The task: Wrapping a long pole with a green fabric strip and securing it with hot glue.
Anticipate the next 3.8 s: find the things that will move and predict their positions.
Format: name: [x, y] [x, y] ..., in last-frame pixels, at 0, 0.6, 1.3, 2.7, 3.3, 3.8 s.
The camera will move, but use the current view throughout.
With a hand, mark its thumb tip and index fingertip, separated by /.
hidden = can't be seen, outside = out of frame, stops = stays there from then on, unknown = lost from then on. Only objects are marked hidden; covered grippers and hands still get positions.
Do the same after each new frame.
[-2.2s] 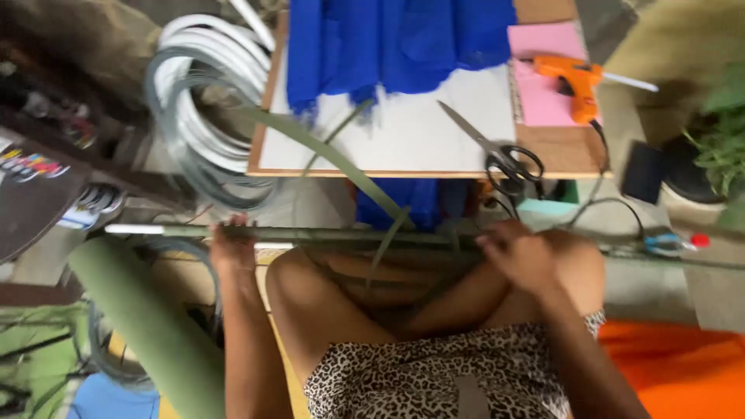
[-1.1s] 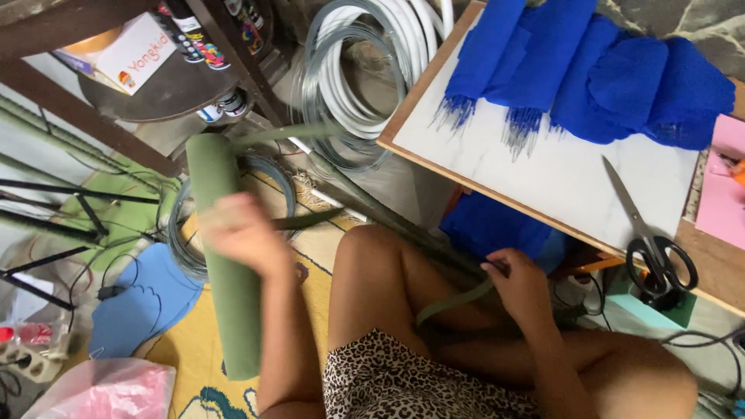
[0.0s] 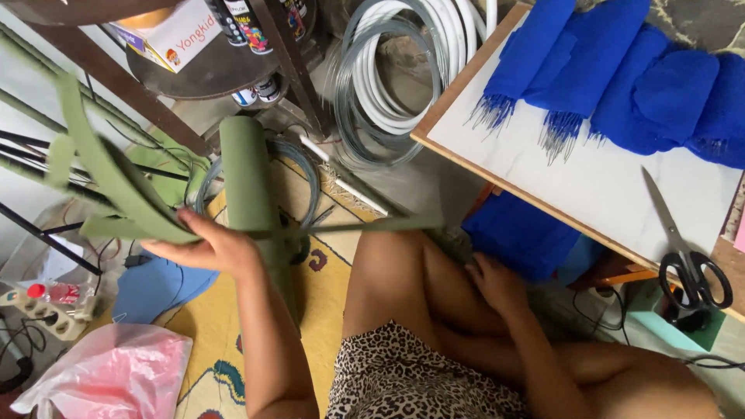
long green-wrapped white pole: [458, 253] [453, 230] [512, 228] [559, 240] outside outside
bunch of green fabric strips: [130, 196] [233, 139] [382, 189] hidden hidden [349, 238]
left hand: [185, 216]/[140, 238] [229, 143]/[209, 139] [394, 197]/[358, 186] [495, 245]/[458, 230] [477, 144]/[462, 159] [480, 109]/[487, 157]
right hand: [471, 269]/[477, 255] [494, 257]/[503, 249] [528, 249]/[538, 235] [588, 304]/[582, 280] [546, 289]/[557, 258] [501, 289]/[505, 257]

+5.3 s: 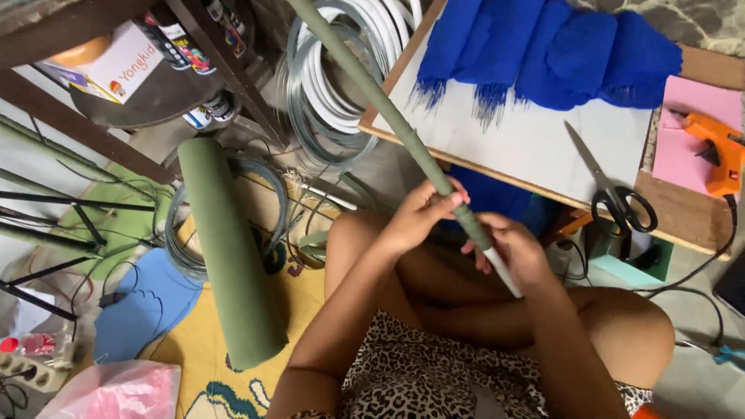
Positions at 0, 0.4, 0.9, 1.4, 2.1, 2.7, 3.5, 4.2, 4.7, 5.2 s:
long green-wrapped white pole: [393, 119] [391, 121] [332, 68] [325, 83] [365, 143] [361, 144] [358, 156] [354, 150] [355, 166] [346, 176]
single green fabric strip: hidden hidden hidden hidden hidden hidden [348, 222] [423, 246] [450, 218] [385, 243]
left hand: [459, 197]/[464, 187] [451, 193]/[462, 176] [413, 189]/[423, 169] [386, 171]/[392, 150] [342, 168]/[337, 148] [330, 241]/[326, 230] [384, 279]/[387, 277] [411, 231]/[413, 223] [404, 251]/[413, 228] [394, 262]/[396, 244]
right hand: [499, 235]/[469, 218] [500, 240]/[483, 255] [463, 243]/[458, 238] [438, 220]/[430, 223] [428, 219]/[418, 224] [421, 222]/[408, 230] [431, 227]/[426, 225] [429, 235]/[422, 252] [473, 220]/[469, 214] [413, 261]/[412, 250]

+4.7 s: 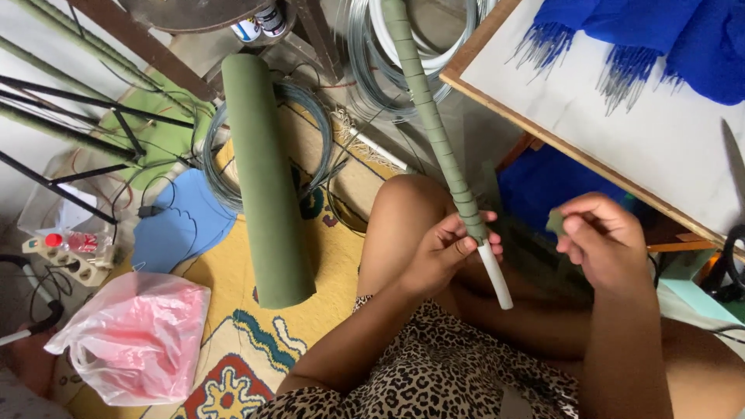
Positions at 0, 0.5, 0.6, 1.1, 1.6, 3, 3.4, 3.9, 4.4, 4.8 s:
long green-wrapped white pole: [434, 128] [421, 139] [420, 140] [419, 141] [427, 141] [434, 65] [435, 62] [451, 99] [477, 125] [469, 106]
single green fabric strip: [556, 223] [472, 244] [471, 245] [488, 246] [483, 246] [574, 303] hidden hidden hidden hidden
orange hot glue gun: hidden hidden hidden hidden hidden outside outside outside [631, 247] [611, 228]
left hand: [474, 243]/[489, 217] [460, 253]/[464, 232] [459, 255]/[461, 237] [465, 250]/[457, 239] [473, 251]/[468, 237] [508, 240]/[516, 215] [501, 223]/[517, 211] [508, 223]/[524, 214] [524, 228]/[544, 228] [523, 223]/[541, 222]
right hand: [567, 221]/[564, 213] [485, 259]/[487, 246] [484, 257]/[485, 244] [475, 249]/[477, 240] [483, 247]/[486, 233] outside outside outside [646, 268]/[606, 253] [621, 253]/[597, 248]

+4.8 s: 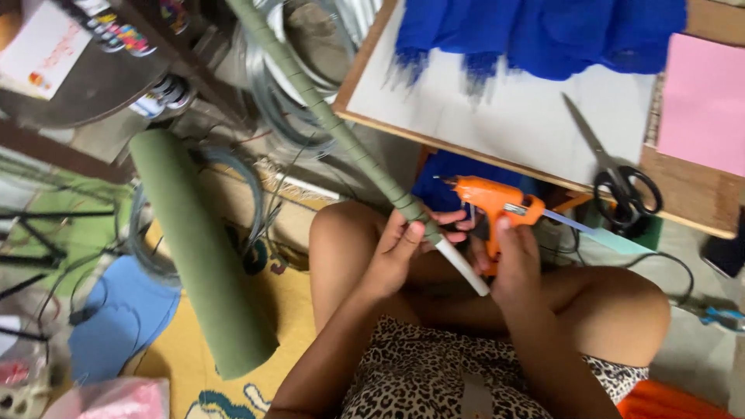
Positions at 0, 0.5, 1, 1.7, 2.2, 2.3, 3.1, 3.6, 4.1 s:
long green-wrapped white pole: [343, 134] [324, 107] [320, 118] [259, 71] [276, 83] [298, 113] [359, 170] [362, 174] [363, 175]
orange hot glue gun: [498, 204] [653, 166] [723, 117] [617, 201] [555, 219] [544, 223] [521, 255] stops
pink paper sheet: [704, 102] [704, 102] [702, 119] [707, 133] [707, 133] [707, 133] hidden hidden hidden
left hand: [417, 221]/[436, 215] [418, 227]/[431, 214] [416, 229]/[430, 217] [413, 238]/[426, 227] [418, 239]/[427, 217] [420, 237]/[425, 208] [405, 232]/[412, 214] stops
right hand: [510, 223]/[494, 223] [658, 180]/[624, 152] [728, 133]/[718, 134] [615, 220]/[608, 193] [561, 235]/[539, 229] [548, 243]/[534, 232] [516, 268]/[519, 250] stops

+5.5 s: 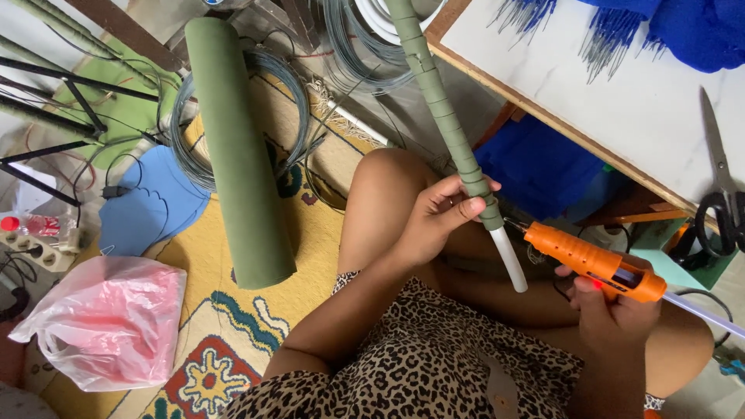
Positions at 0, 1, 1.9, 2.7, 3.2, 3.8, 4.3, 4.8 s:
orange hot glue gun: [596, 264] [592, 264] [593, 262] [595, 271] [592, 263] [592, 265] [590, 278] [592, 280]
right hand: [584, 279]/[606, 260] [579, 277]/[600, 257] [580, 276]/[599, 256] [584, 285]/[601, 264] [580, 278]/[599, 259] [579, 280]/[598, 257] [576, 293]/[596, 275] [580, 297]/[602, 286]

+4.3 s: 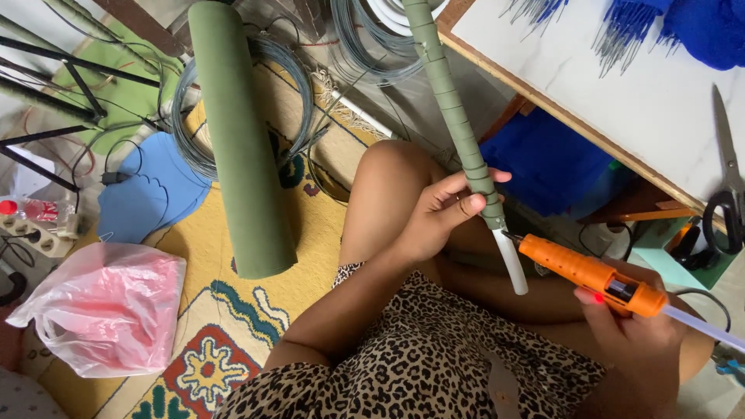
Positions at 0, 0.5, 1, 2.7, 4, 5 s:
long green-wrapped white pole: [459, 128] [456, 127] [455, 126] [412, 101] [421, 132] [426, 136]
single green fabric strip: hidden hidden hidden hidden [499, 209] [476, 230]
left hand: [482, 202]/[499, 177] [482, 202]/[499, 178] [481, 202]/[498, 177] [451, 201]/[463, 179] [450, 215]/[470, 190] [452, 215]/[471, 191]
right hand: [581, 292]/[603, 275] [585, 297]/[607, 287] [583, 292]/[606, 272] outside [513, 210]/[509, 202] [476, 243]/[483, 230]

